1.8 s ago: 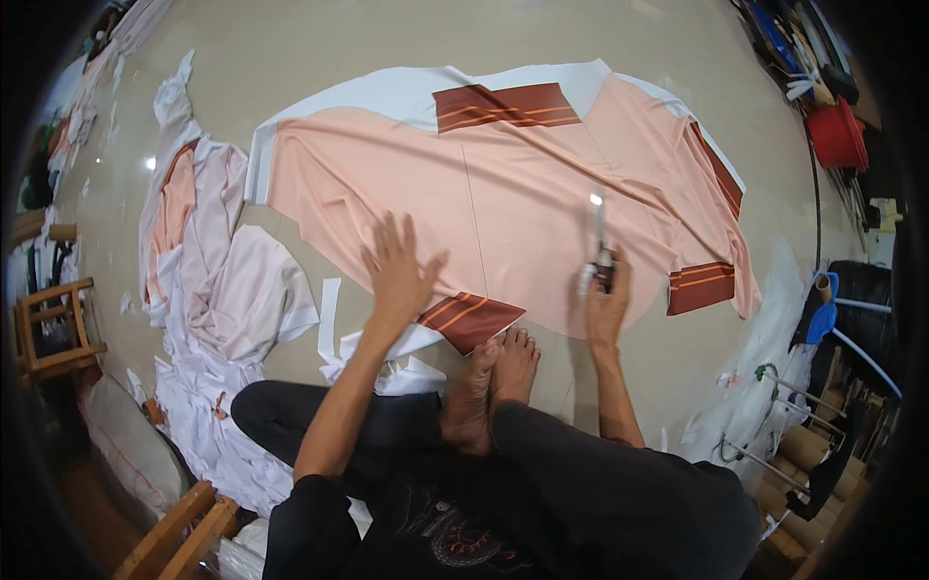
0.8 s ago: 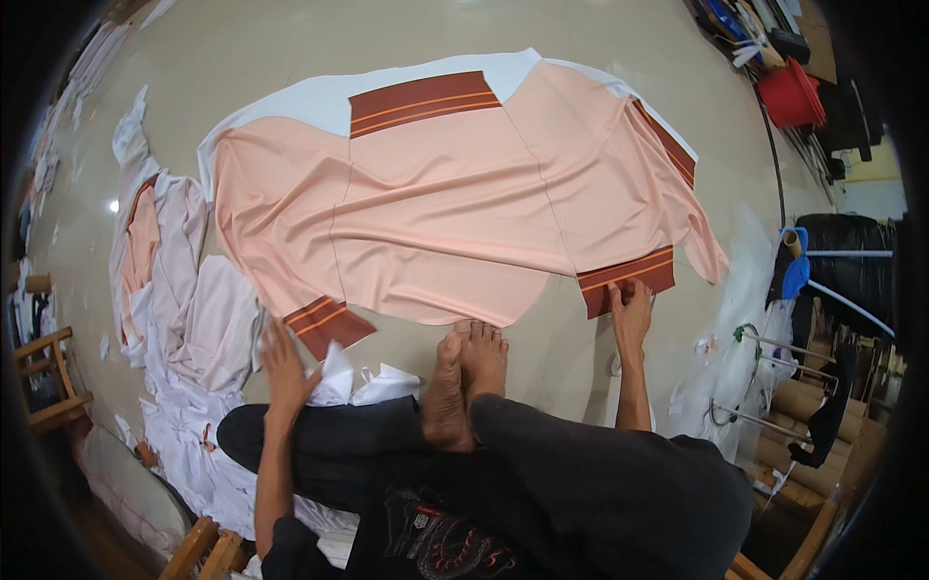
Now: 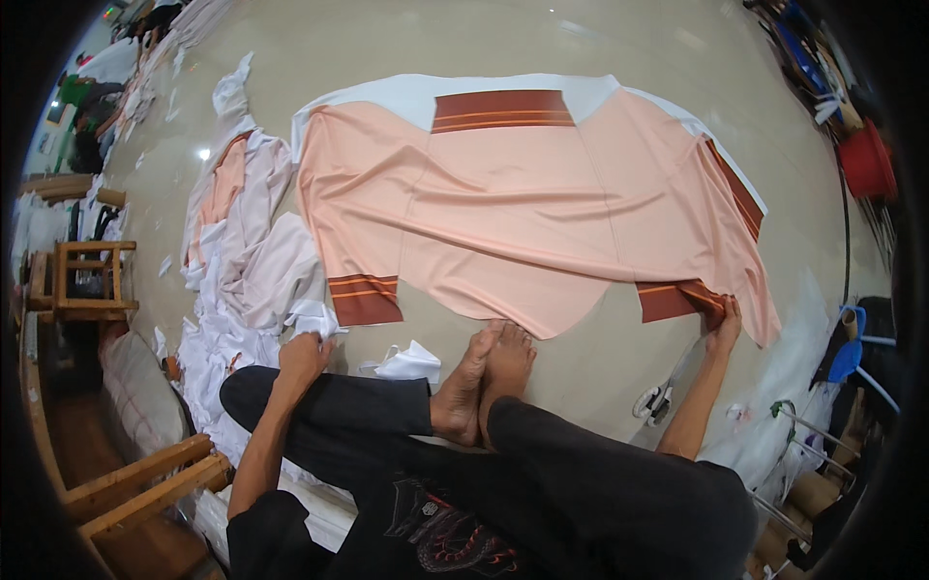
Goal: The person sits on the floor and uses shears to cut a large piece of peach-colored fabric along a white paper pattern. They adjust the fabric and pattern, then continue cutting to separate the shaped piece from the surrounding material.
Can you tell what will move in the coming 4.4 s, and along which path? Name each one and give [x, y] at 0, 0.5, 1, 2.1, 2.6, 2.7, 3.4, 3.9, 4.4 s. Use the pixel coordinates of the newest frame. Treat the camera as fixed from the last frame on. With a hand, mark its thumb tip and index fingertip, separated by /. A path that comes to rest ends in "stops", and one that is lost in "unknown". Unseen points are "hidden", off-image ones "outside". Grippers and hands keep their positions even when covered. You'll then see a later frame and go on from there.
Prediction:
large peach and white fabric with brown striped bands: [515, 200] [516, 217] [505, 213] [406, 216] [407, 224] [422, 228] [412, 226] [454, 188] [518, 211]
left hand: [336, 344]/[314, 344] [343, 299]/[326, 281] [432, 357]/[397, 321] [459, 227]/[442, 208] [255, 278]/[266, 259] [262, 282]/[275, 268] [234, 235]/[245, 227] [818, 126]/[818, 101] [676, 149]/[670, 167]
right hand: [726, 294]/[724, 290] [737, 312]/[738, 306] [760, 279]/[772, 267] [522, 241]/[534, 231] [637, 236]/[637, 236] [652, 245]/[655, 243] [556, 218]/[557, 219] [749, 211]/[804, 229] [739, 287]/[747, 285]

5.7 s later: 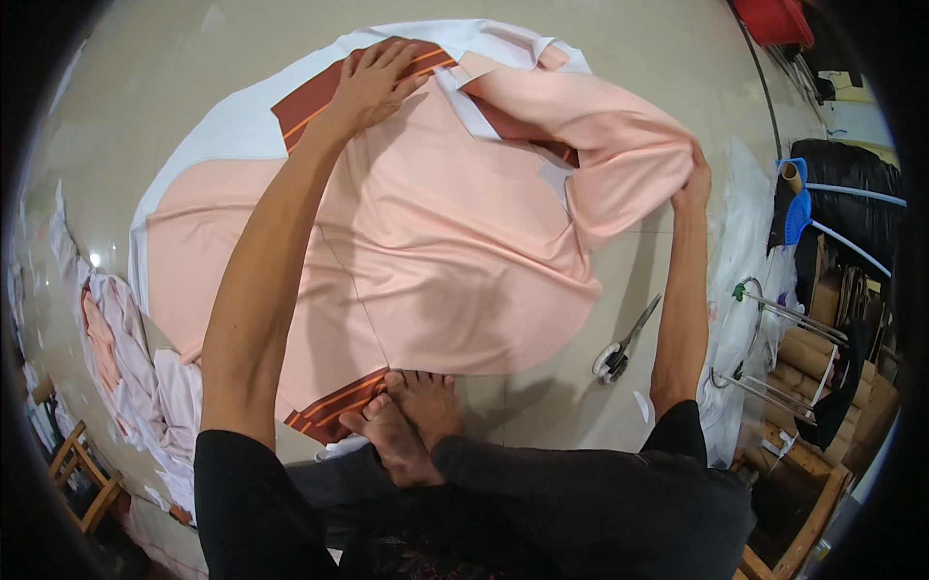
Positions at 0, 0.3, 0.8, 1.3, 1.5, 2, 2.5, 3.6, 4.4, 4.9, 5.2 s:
large peach and white fabric with brown striped bands: [421, 210] [438, 202] [452, 159] [378, 203] [391, 190] [351, 265] [378, 257] [343, 198] [323, 192] [331, 210] [338, 202]
left hand: [423, 79]/[410, 44] [387, 60]/[360, 26] [457, 282]/[470, 230] [346, 362]/[350, 315] [489, 311]/[487, 256] [307, 266]/[369, 247] [394, 240]/[370, 231] [238, 97]/[224, 77] [170, 188]/[149, 176] [351, 313]/[332, 317] [378, 330]/[384, 335]
right hand: [693, 150]/[678, 143] [706, 216]/[699, 215] [721, 240]/[710, 233] [721, 229]/[718, 218] [795, 164]/[785, 149] [433, 379]/[416, 340] [595, 218]/[589, 213] [487, 14]/outside [500, 79]/[518, 54] [588, 260]/[603, 258] [578, 247]/[576, 245]

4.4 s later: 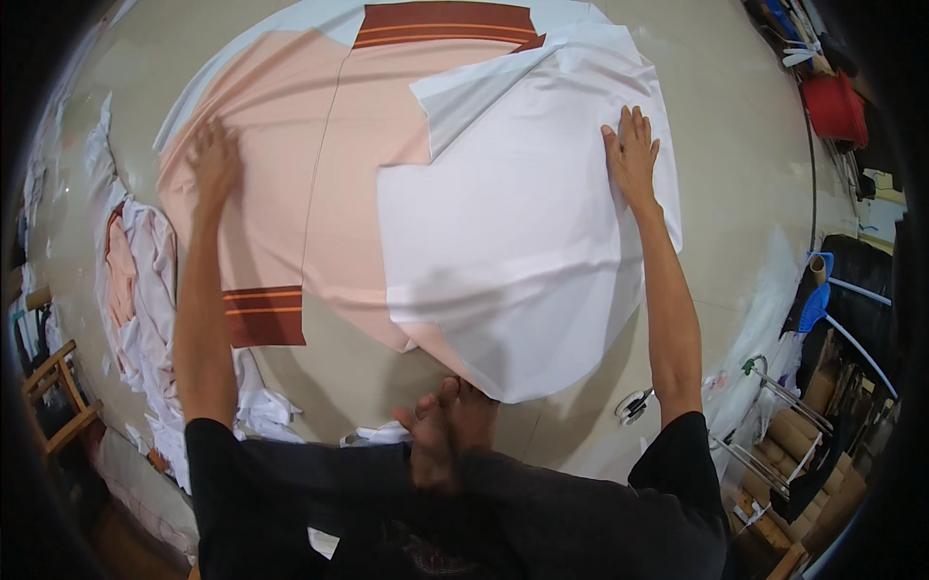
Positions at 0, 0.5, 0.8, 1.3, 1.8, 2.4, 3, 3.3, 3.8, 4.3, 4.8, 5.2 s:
large peach and white fabric with brown striped bands: [421, 188] [433, 211] [441, 206] [413, 196] [425, 145] [375, 151] [377, 171] [381, 168] [418, 164] [421, 181] [397, 153] [391, 161]
left hand: [245, 131]/[224, 111] [426, 316]/[403, 314] [453, 340]/[452, 344] [426, 256]/[442, 240] unknown
right hand: [612, 132]/[630, 112] [639, 317]/[651, 317] [638, 305]/[635, 301] [694, 333]/[705, 287] [815, 61]/[797, 33] [588, 177]/[572, 144] [556, 198]/[580, 168] [537, 150]/[589, 130] [656, 204]/[670, 184] [615, 254]/[606, 248] [632, 198]/[616, 185] [677, 183]/[671, 175]

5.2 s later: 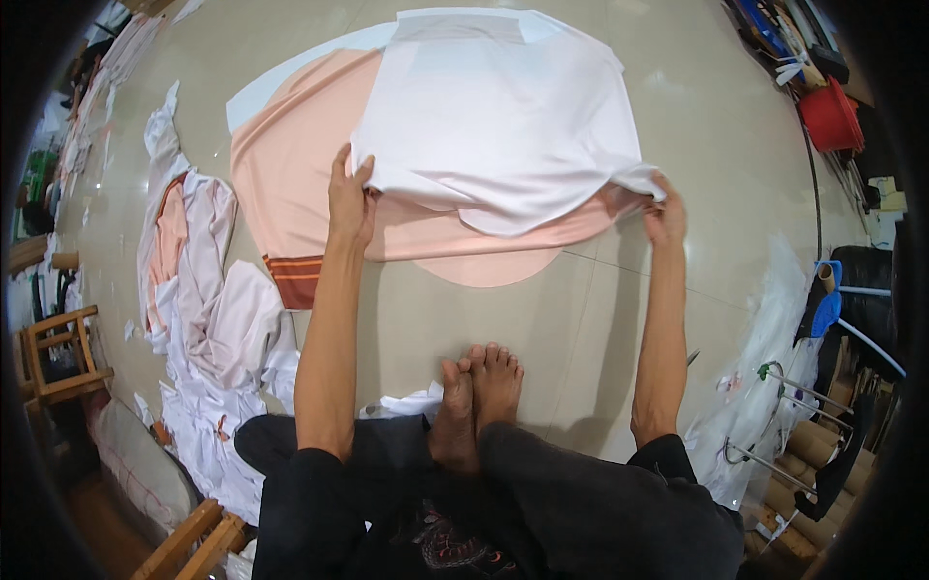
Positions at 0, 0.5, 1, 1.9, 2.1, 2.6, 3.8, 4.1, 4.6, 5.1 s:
large peach and white fabric with brown striped bands: [436, 152] [432, 163] [446, 174] [454, 181] [450, 181] [437, 179] [441, 187] [444, 184] [454, 184] [452, 181]
left hand: [382, 156]/[365, 142] [390, 203]/[378, 185] [397, 209]/[386, 191] [407, 245]/[388, 220] [411, 267]/[389, 236] [392, 267]/[373, 235] [399, 68]/[389, 71] [404, 61]/[396, 67] [414, 52]/[405, 58] [401, 49]/[390, 55]
right hand: [668, 176]/[664, 172] [607, 235]/[630, 221] [541, 303]/[543, 297] [629, 222]/[637, 203] [623, 241]/[635, 219] [615, 262]/[626, 250] [585, 57]/[594, 55] [593, 56]/[597, 55] [615, 63]/[617, 65] [614, 72]/[626, 65]

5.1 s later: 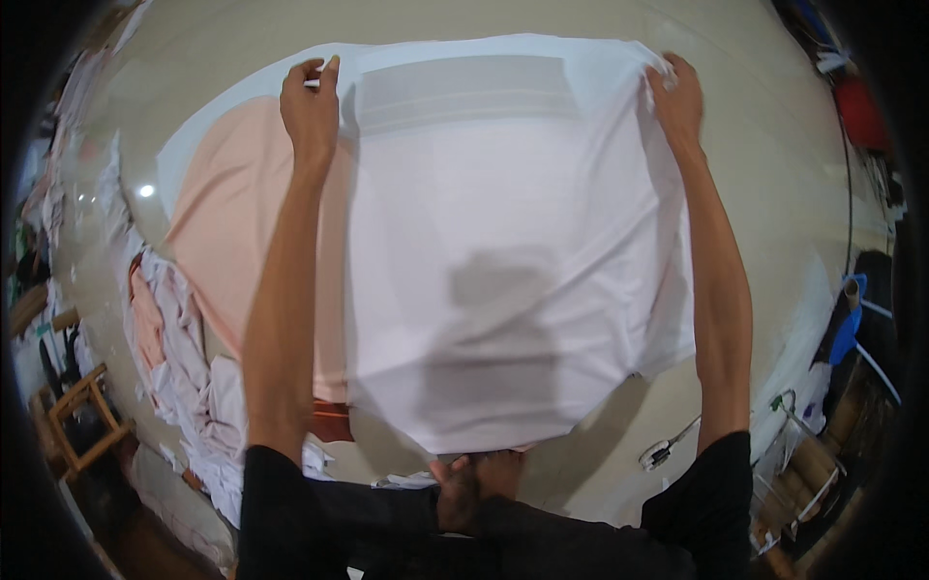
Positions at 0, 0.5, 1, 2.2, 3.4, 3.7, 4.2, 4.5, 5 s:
large peach and white fabric with brown striped bands: [436, 232] [410, 286] [403, 307] [410, 303] [450, 330] [446, 337] [452, 283] [455, 281] [462, 285]
left hand: [334, 66]/[324, 72] [344, 408]/[337, 403] [352, 384]/[346, 388] [352, 387]/[344, 386] [367, 407]/[349, 392] [456, 438]/[445, 409] [436, 433]/[420, 406] [436, 434]/[420, 405] [434, 430]/[413, 400]
right hand: [655, 70]/[670, 59] [673, 353]/[673, 354] [628, 366]/[646, 356] [542, 434]/[540, 433] [654, 390]/[659, 380] [652, 409]/[655, 398] [676, 340]/[682, 336] [677, 345]/[695, 327] [680, 309]/[691, 307]

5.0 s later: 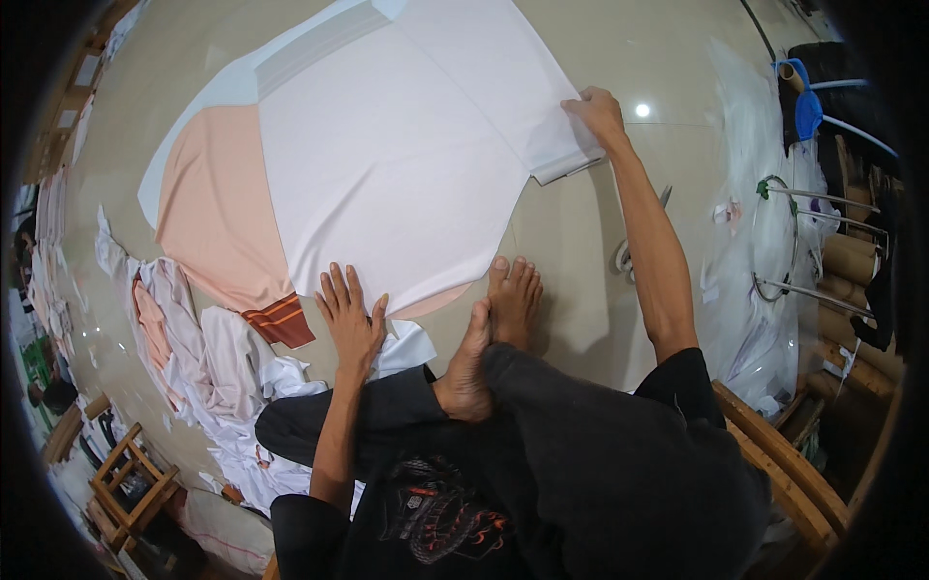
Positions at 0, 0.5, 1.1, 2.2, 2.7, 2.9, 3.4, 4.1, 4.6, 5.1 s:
large peach and white fabric with brown striped bands: [363, 167] [362, 169] [360, 172] [362, 173] [366, 172] [366, 175] [337, 194] [338, 190] [334, 186] [335, 176]
left hand: [382, 297]/[348, 266] [366, 299]/[331, 272] [361, 301]/[327, 275] unknown
right hand: [559, 104]/[577, 105] [592, 143]/[594, 155] [592, 146]/[599, 151] [580, 142]/[589, 149] [594, 136]/[602, 143] [600, 131]/[606, 135] [545, 145]/[548, 135] [574, 139]/[573, 130] [584, 137]/[584, 130] [580, 142]/[581, 132]

